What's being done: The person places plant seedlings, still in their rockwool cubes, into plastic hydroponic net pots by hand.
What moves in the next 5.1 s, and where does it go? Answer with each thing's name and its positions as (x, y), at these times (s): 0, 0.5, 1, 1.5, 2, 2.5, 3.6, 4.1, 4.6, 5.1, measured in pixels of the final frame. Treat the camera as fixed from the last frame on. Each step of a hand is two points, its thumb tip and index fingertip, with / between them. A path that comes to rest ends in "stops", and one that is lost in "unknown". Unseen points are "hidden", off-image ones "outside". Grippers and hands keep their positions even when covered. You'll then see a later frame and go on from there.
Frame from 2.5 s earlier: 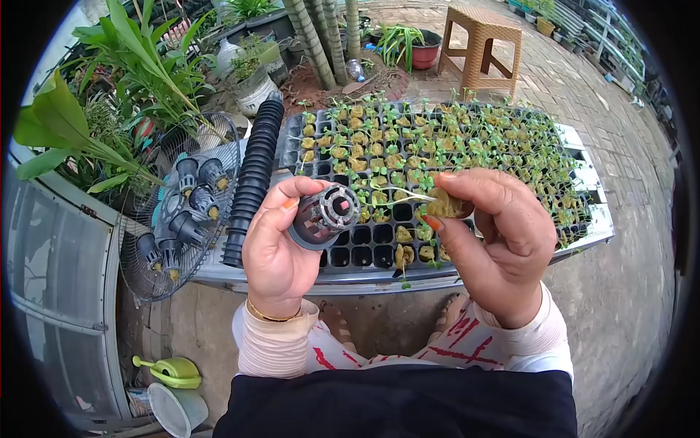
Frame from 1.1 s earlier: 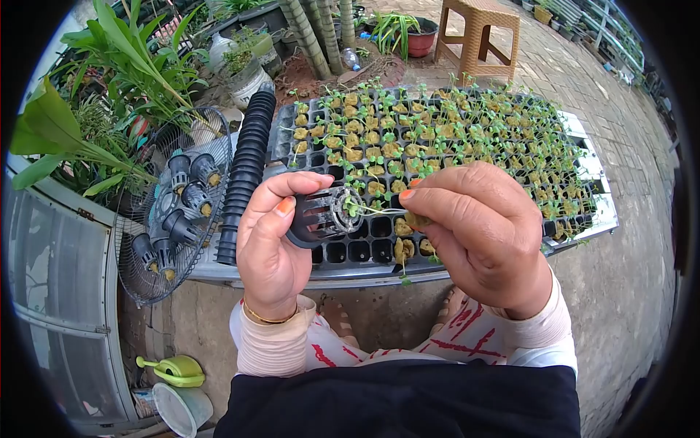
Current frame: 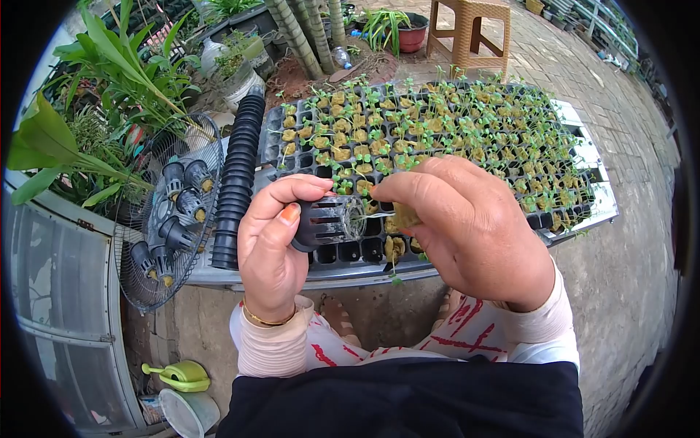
black slotted net pot: (328, 222) (341, 222) (335, 193) (340, 185) (332, 196) (336, 204) (340, 210) (344, 208) (356, 214) (360, 187)
seedling in rockwool cube: (406, 216) (391, 217) (381, 186) (380, 176) (370, 189) (373, 206) (376, 213) (377, 208) (384, 214) (358, 194)
left hand: (286, 215)/(312, 189) (301, 213)/(328, 189) (282, 179)/(309, 156) (286, 159)/(318, 150) (279, 165)/(312, 164) (287, 168)/(319, 170) (290, 184)/(314, 180) (295, 178)/(321, 179) (316, 177)/(335, 183) (252, 181)/(325, 128)
right hand: (418, 223)/(387, 192) (404, 225)/(386, 203) (388, 204)/(379, 176) (397, 188)/(389, 169) (391, 202)/(376, 183) (386, 213)/(384, 201) (387, 224)/(385, 205) (402, 209)/(395, 192) (394, 216)/(396, 209) (379, 224)/(361, 134)

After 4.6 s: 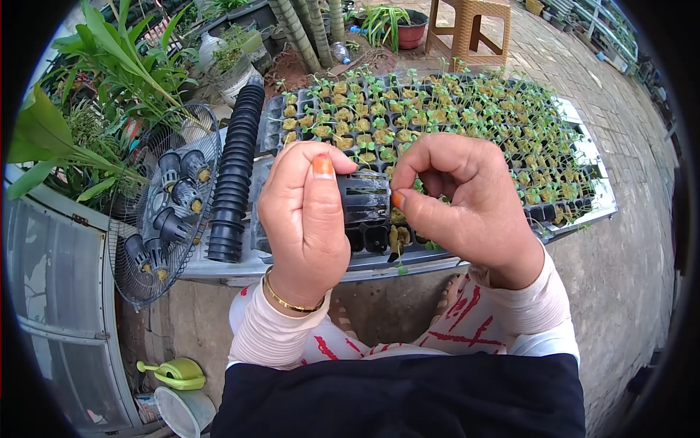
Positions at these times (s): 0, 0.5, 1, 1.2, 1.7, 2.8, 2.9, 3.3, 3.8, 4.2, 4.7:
black slotted net pot: (362, 198) (369, 168) (420, 118) (420, 119) (427, 125) (375, 160) (368, 158) (368, 158) (375, 167) (382, 167) (385, 173)
seedling in rockwool cube: (392, 199) (367, 175) (411, 167) (408, 170) (410, 166) (368, 154) (360, 148) (356, 146) (362, 153) (368, 159) (374, 163)
thin wooden stick: hidden hidden hidden hidden hidden hidden hidden (497, 164) (394, 181) (391, 178) (395, 187)
left hand: (320, 159)/(339, 167) (257, 151)/(331, 108) (376, 167)/(393, 148) (377, 174)/(397, 153) (370, 173)/(400, 158) (377, 177)/(347, 121) (367, 163)/(342, 113) (361, 166)/(345, 114) (376, 180)/(364, 123) (377, 183)/(363, 124) (393, 187)/(361, 119)
right hand: (401, 201)/(403, 194) (386, 208)/(369, 115) (458, 133)/(427, 71) (461, 136)/(429, 69) (450, 151)/(426, 68) (419, 200)/(420, 136) (479, 179)/(432, 129) (623, 242)/(543, 162) (420, 224)/(421, 195) (410, 211)/(412, 190) (425, 208)/(422, 194)

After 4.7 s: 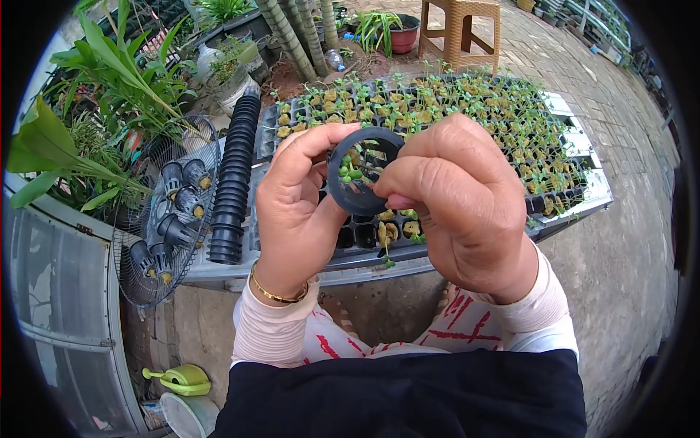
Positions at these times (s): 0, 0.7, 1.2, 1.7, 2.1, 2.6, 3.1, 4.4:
black slotted net pot: (366, 171) (301, 128) (292, 143) (296, 147) (300, 148) (294, 149) (291, 150) (287, 149)
seedling in rockwool cube: (355, 162) (333, 169) (320, 187) stops
thin wooden stick: (371, 182) (441, 125) (357, 184) (339, 200) (336, 199) (343, 206) (341, 202) (339, 197)
left hand: (374, 183)/(342, 123) (293, 169)/(308, 103) (236, 151)/(323, 111) (253, 151)/(321, 118) (257, 154)/(327, 120) (249, 156)/(322, 121) (246, 156)/(317, 117) (241, 161)/(309, 114)
right hand: (401, 200)/(393, 186) (529, 187)/(469, 148) (403, 284)/(392, 221) (379, 300)/(365, 241) (367, 301)/(371, 247) (399, 325)/(395, 254) (376, 304)/(373, 251) (404, 315)/(390, 239)

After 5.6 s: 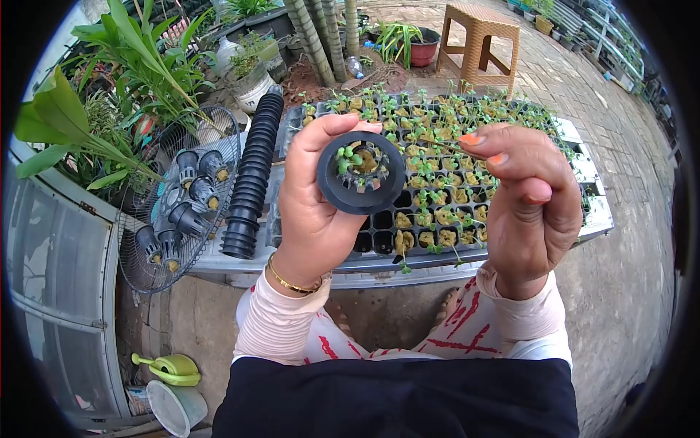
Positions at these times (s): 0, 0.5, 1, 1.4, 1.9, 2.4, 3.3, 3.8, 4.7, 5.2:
black slotted net pot: (361, 173) (374, 166) (316, 156) (169, 178) (142, 205) (155, 223) stops
seedling in rockwool cube: (363, 162) (361, 167) (318, 191) (204, 206) (152, 215) (165, 232) hidden hidden hidden hidden
left hand: (388, 186)/(346, 116) (383, 186)/(337, 115) (269, 155)/(301, 127) (159, 188)/(163, 164) (93, 254)/(119, 223) unknown
right hand: (537, 205)/(497, 165) (397, 229)/(423, 117) (305, 136)/(322, 119) (151, 178)/(174, 151) (132, 203)/(141, 193) (144, 226)/(161, 201) (444, 148)/(424, 130) (455, 188)/(462, 175) (468, 184)/(475, 169) (454, 200)/(455, 182)

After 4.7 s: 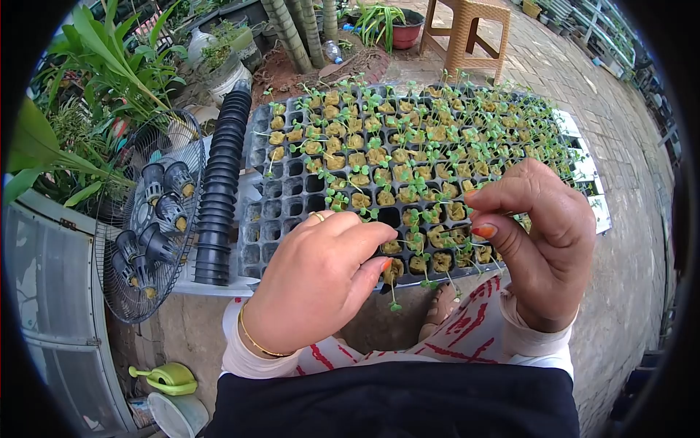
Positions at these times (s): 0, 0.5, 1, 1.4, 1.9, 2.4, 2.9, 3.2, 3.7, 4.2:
seedling in rockwool cube: (417, 264) (417, 264) (417, 264) (417, 264) (419, 264) (418, 261) (417, 260) (421, 257) (418, 261) (402, 246)
left hand: (377, 264)/(387, 237) (384, 249)/(388, 238) (389, 273)/(395, 261) (399, 273)/(404, 259) (401, 275)/(408, 260) (397, 272)/(405, 256) (401, 270)/(404, 257) (401, 267)/(405, 252) (405, 262)/(400, 241) (382, 253)/(371, 228)
right hand: (476, 222)/(485, 201) (454, 232)/(457, 212) (444, 258)/(451, 239) (438, 266)/(438, 249) (443, 271)/(444, 256) (439, 263)/(434, 256) (435, 277)/(435, 267) (441, 275)/(444, 264) (471, 287)/(481, 257) (414, 293)/(423, 224)

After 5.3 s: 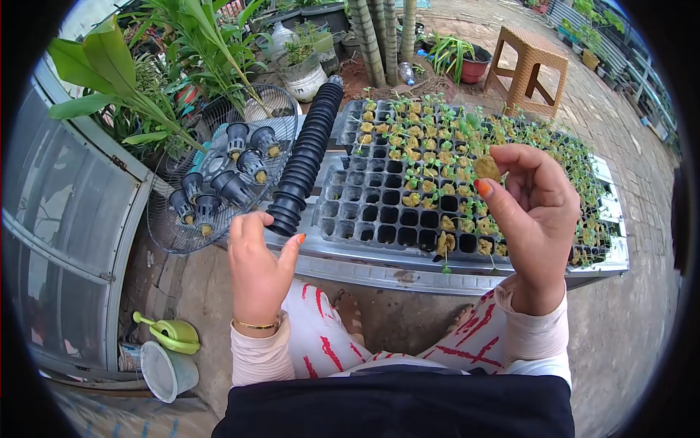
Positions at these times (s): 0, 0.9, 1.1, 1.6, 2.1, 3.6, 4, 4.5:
seedling in rockwool cube: (487, 170) (500, 166) (529, 145) (514, 157) (507, 171) (482, 186) (480, 193) (488, 196)
black slotted net pot: (282, 222) (260, 230) (370, 158) (396, 163) (403, 173) (429, 189) (429, 183) (436, 189)
left hand: (292, 239)/(269, 222) (257, 261)/(235, 206) (349, 188)/(347, 122) (376, 181)/(379, 135) (386, 190)/(386, 144) (420, 208)/(415, 146) (422, 203)/(413, 140) (432, 218)/(421, 147)
right hand: (482, 189)/(494, 153) (497, 186)/(504, 152) (524, 166)/(530, 132) (516, 185)/(519, 153) (502, 216)/(504, 173) (484, 206)/(488, 178) (481, 211)/(481, 185) (487, 215)/(491, 184)

